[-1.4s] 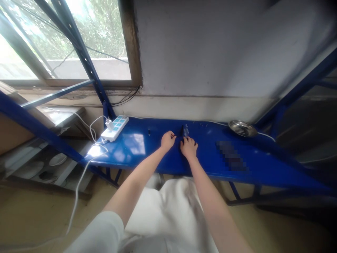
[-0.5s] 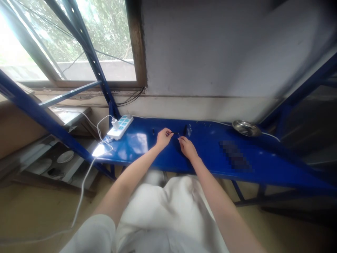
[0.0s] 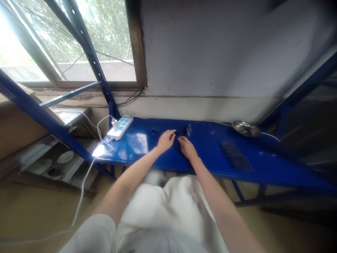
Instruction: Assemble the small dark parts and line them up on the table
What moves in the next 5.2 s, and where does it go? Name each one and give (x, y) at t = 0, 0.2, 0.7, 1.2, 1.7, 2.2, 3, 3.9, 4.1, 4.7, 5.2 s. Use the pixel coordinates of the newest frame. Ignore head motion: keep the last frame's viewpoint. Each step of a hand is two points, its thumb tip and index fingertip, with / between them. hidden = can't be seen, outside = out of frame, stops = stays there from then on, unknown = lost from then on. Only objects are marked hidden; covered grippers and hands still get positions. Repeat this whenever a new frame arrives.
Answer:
small black sleeve part: (172, 136) (174, 136) (173, 132) (157, 129) stops
small black sleeve part: hidden hidden hidden hidden hidden hidden hidden (178, 133) (175, 132) (170, 132) (168, 131)
small translucent blue insert: (179, 137) (177, 137) (176, 133) (157, 133) stops
left hand: (174, 135)/(177, 132) (176, 136)/(177, 134) (174, 132)/(175, 132) (156, 129)/(157, 128) (156, 129)/(157, 129) (156, 130)/(157, 129) (181, 138)/(186, 130) (179, 134)/(180, 133) (177, 133)/(177, 132) (172, 132)/(172, 132) (170, 131)/(170, 131)
right hand: (181, 142)/(176, 139) (181, 142)/(176, 139) (180, 143)/(177, 139) (182, 142)/(178, 139) (182, 142)/(178, 139) (183, 142)/(179, 139) (185, 140)/(187, 136) (184, 138)/(188, 135) (184, 138)/(188, 135) (181, 141)/(177, 137) (181, 140)/(177, 137)

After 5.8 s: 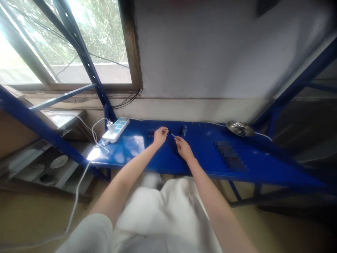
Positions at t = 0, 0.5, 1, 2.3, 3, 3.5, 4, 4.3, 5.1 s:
small black sleeve part: (166, 131) (168, 132) (170, 128) (156, 132) stops
small black sleeve part: hidden hidden hidden hidden hidden hidden (171, 137) (163, 141) (163, 143)
small translucent blue insert: (173, 135) (174, 134) (173, 130) (156, 135) stops
left hand: (167, 131)/(168, 130) (170, 132)/(170, 131) (169, 128)/(169, 128) (156, 131)/(156, 130) (175, 132)/(180, 125) (179, 135)/(183, 131) (173, 136)/(172, 136) (166, 140)/(165, 140) (164, 142)/(164, 141)
right hand: (177, 142)/(174, 138) (178, 142)/(174, 138) (178, 142)/(174, 138) (178, 142)/(175, 142) (180, 140)/(177, 140) (184, 140)/(181, 140) (184, 141)/(183, 137) (181, 139)/(182, 136) (181, 138)/(181, 135)

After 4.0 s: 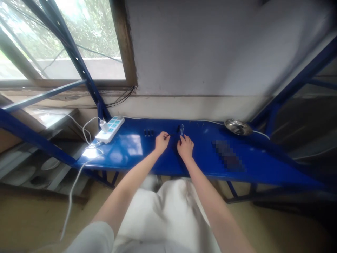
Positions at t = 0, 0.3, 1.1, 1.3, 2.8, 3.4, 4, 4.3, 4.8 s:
small black sleeve part: (167, 136) (158, 142) (157, 144) (156, 143) (158, 141) (160, 143) (160, 142) (161, 142) (165, 143)
small translucent blue insert: hidden hidden (179, 132) (177, 131) (167, 141) (166, 141) (163, 140) (163, 143) (159, 139)
left hand: (169, 136)/(169, 135) (162, 140)/(161, 140) (160, 142)/(160, 141) (160, 142)/(159, 141) (159, 142)/(159, 138) (163, 142)/(162, 140) (160, 141)/(159, 136) (161, 142)/(161, 135) (157, 140)/(159, 140)
right hand: (180, 141)/(179, 136) (178, 139)/(179, 135) (177, 138)/(178, 135) (177, 136)/(175, 135) (173, 139)/(171, 140) (171, 140)/(169, 139) (167, 142)/(165, 139) (166, 142)/(163, 141) (167, 142)/(166, 141)

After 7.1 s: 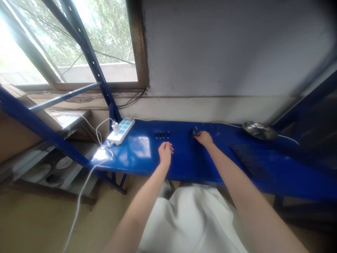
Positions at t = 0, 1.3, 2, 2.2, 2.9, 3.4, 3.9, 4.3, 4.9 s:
small black sleeve part: hidden hidden hidden hidden (193, 131) (193, 134) (195, 136) (195, 139) (195, 140)
small translucent blue insert: (195, 133) (198, 140) (203, 139) (204, 139) (204, 138) (201, 138) (199, 139) stops
left hand: (168, 143)/(172, 146) (171, 144)/(175, 147) (187, 141)/(191, 130) (187, 140)/(193, 128) (190, 134)/(191, 134) (193, 134)/(193, 133) (194, 136)/(194, 136) (194, 140)/(195, 138) (194, 142)/(193, 141)

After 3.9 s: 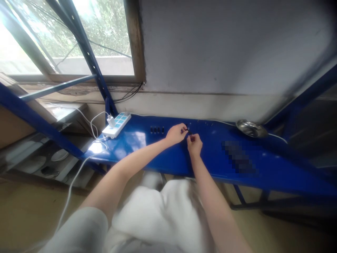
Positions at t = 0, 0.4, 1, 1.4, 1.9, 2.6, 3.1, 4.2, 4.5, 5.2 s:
small black sleeve part: (185, 131) (186, 133) (186, 135) (190, 136) (180, 136) (171, 134) (167, 130) stops
small black sleeve part: hidden hidden hidden (185, 127) (185, 127) (185, 127) (185, 127) (185, 127) (185, 125) (180, 133)
small translucent blue insert: (191, 134) (189, 135) (188, 136) (186, 136) (183, 137) (173, 134) (167, 133) stops
small translucent blue insert: hidden hidden hidden (189, 125) (189, 125) (189, 125) (189, 125) (189, 125) (187, 128) (183, 136)
left hand: (187, 132)/(187, 131) (187, 135)/(187, 134) (187, 137)/(186, 137) (189, 137)/(189, 138) (183, 137)/(182, 136) (163, 135)/(165, 140) (163, 136)/(165, 140) (163, 136)/(165, 141) (164, 136)/(166, 141) (172, 144)/(177, 134)
right hand: (189, 137)/(190, 138) (187, 137)/(189, 138) (188, 138)/(188, 138) (189, 138)/(188, 138) (185, 136)/(187, 137) (172, 137)/(172, 137) (167, 133)/(167, 134) (188, 131)/(193, 128) (183, 129)/(187, 127) (180, 134)/(180, 133)

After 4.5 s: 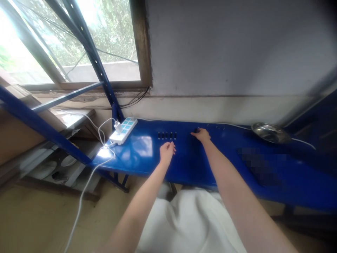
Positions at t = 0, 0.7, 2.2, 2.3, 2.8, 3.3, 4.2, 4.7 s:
small black sleeve part: (195, 131) (192, 141) (180, 148) (180, 148) (180, 148) (181, 148) (184, 149) (183, 138)
small translucent blue insert: (197, 134) (193, 142) (188, 145) (188, 145) (187, 144) (187, 143) (186, 146) (182, 140)
left hand: (173, 143)/(175, 148) (183, 151)/(187, 140) (178, 147)/(178, 144) (178, 147)/(178, 144) (178, 147)/(178, 143) (179, 147)/(180, 143) (182, 150)/(184, 146) (170, 143)/(173, 144)
right hand: (192, 133)/(196, 132) (190, 140)/(190, 139) (187, 144)/(185, 143) (186, 144)/(184, 143) (188, 144)/(186, 142) (189, 144)/(186, 141) (187, 146)/(187, 143) (182, 139)/(182, 140)

